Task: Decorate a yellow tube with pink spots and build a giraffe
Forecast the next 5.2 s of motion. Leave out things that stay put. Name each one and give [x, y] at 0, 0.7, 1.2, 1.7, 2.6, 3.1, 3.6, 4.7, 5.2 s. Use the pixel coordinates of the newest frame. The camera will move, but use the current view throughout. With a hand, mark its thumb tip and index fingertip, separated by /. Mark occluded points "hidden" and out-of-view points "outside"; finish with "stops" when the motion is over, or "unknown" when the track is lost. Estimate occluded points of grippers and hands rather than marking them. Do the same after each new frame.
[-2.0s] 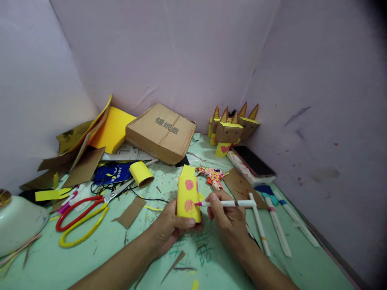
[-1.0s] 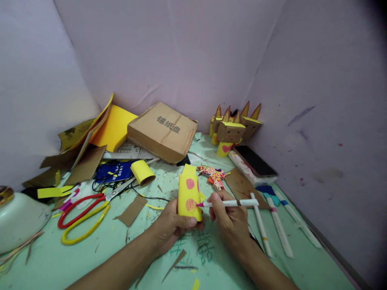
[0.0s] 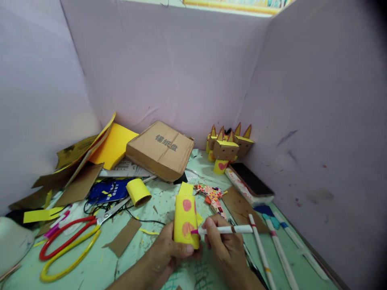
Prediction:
left hand: [195, 248]/[196, 222] [197, 250]/[197, 224] [197, 250]/[199, 226] [197, 251]/[199, 225] [199, 250]/[199, 225] [199, 249]/[199, 222] [200, 247]/[198, 224] [201, 250]/[200, 224] [203, 253]/[201, 223]

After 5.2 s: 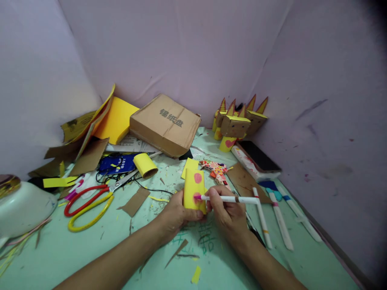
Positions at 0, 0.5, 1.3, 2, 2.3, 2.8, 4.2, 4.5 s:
left hand: [208, 218]/[206, 195] [207, 218]/[205, 195] [202, 212]/[201, 193] stops

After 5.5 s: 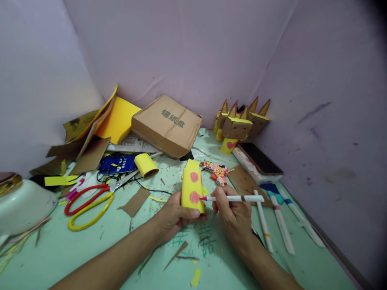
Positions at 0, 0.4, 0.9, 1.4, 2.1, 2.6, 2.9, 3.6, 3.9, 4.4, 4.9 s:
right hand: [217, 189]/[211, 201] [213, 190]/[209, 205] [211, 192]/[207, 207] [212, 193]/[207, 207] [216, 191]/[210, 205] [213, 191]/[208, 204] [215, 190]/[210, 203] [209, 193]/[205, 206] [211, 192]/[207, 207] [216, 189]/[211, 203] [214, 190]/[209, 203]

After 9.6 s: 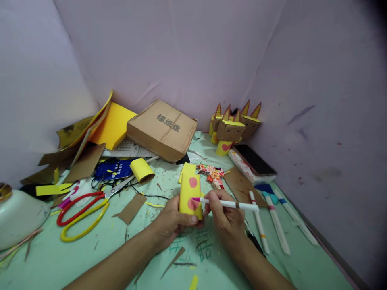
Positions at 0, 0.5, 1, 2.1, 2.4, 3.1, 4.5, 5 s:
right hand: [210, 193]/[205, 205] [216, 190]/[209, 202] [212, 192]/[208, 205] [214, 192]/[209, 206] [209, 195]/[204, 208] [206, 200]/[201, 210] [209, 196]/[205, 209] [205, 199]/[202, 211]

